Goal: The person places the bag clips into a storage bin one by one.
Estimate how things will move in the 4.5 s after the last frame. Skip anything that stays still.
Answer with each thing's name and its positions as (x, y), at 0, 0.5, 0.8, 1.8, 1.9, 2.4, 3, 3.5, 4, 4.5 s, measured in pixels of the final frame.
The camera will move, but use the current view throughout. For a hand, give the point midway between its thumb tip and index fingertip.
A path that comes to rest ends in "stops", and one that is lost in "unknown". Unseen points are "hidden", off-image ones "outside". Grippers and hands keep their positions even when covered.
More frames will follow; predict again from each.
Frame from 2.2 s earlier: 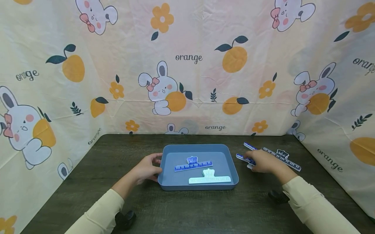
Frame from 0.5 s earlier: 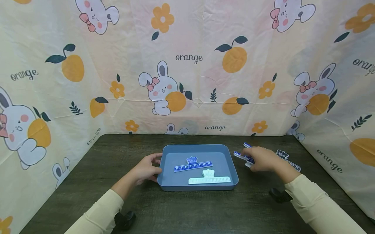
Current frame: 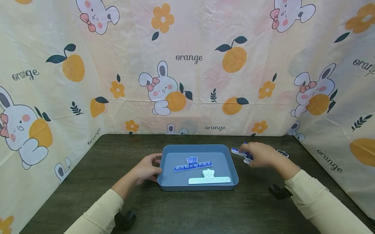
blue piano-pattern bag clip: (247, 156) (240, 154) (234, 154) (218, 155) (216, 155) (209, 155) (205, 157) (206, 158) (206, 158) (210, 159)
right hand: (244, 159) (236, 158) (231, 158) (216, 158) (214, 158) (207, 157) (204, 160) (204, 160) (205, 158) (208, 158)

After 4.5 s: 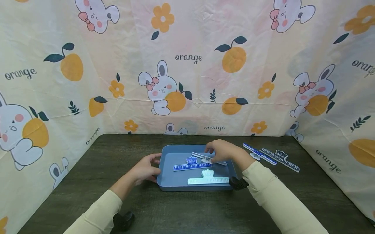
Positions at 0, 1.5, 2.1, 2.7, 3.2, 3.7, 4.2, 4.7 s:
right hand: (208, 159) (231, 160) (246, 160) (254, 157) stops

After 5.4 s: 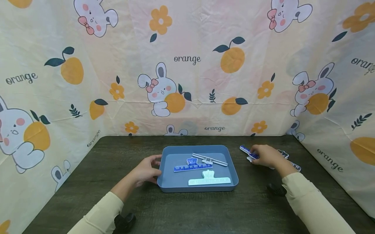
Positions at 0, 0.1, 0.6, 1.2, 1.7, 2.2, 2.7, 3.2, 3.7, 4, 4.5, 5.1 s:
blue piano-pattern bag clip: (253, 155) (253, 156) (249, 157) (243, 157) (238, 157) (231, 158) (222, 159) (214, 161) (203, 167) (199, 170) (191, 177) (187, 176)
right hand: (251, 159) (250, 159) (246, 159) (241, 160) (236, 160) (229, 161) (222, 163) (213, 165) (202, 171) (197, 175) (191, 181) (187, 181)

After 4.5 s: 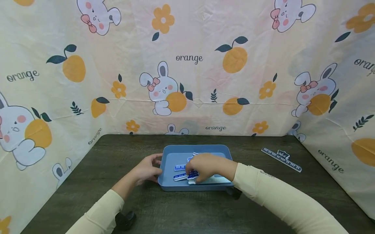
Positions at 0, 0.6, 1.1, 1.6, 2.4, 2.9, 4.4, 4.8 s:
right hand: (191, 180) (188, 180) (185, 181) (187, 177) (193, 176) (200, 175) (229, 168) (240, 166)

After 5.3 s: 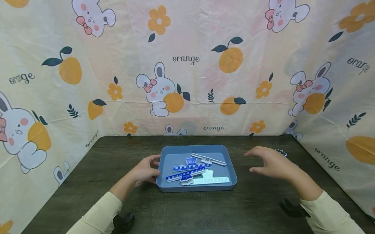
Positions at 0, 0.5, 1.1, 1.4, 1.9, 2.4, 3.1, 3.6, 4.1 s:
right hand: (248, 164) (257, 162) (264, 160) (267, 157) (271, 156) (274, 155) (277, 156) stops

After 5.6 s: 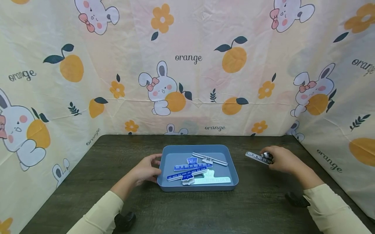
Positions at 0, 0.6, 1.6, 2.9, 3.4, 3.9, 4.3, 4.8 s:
black piano-pattern bag clip: (267, 159) (259, 158) (246, 158) (224, 161) (217, 161) (209, 161) (207, 161) (207, 168)
right hand: (265, 161) (258, 159) (245, 159) (224, 162) (216, 162) (209, 162) stops

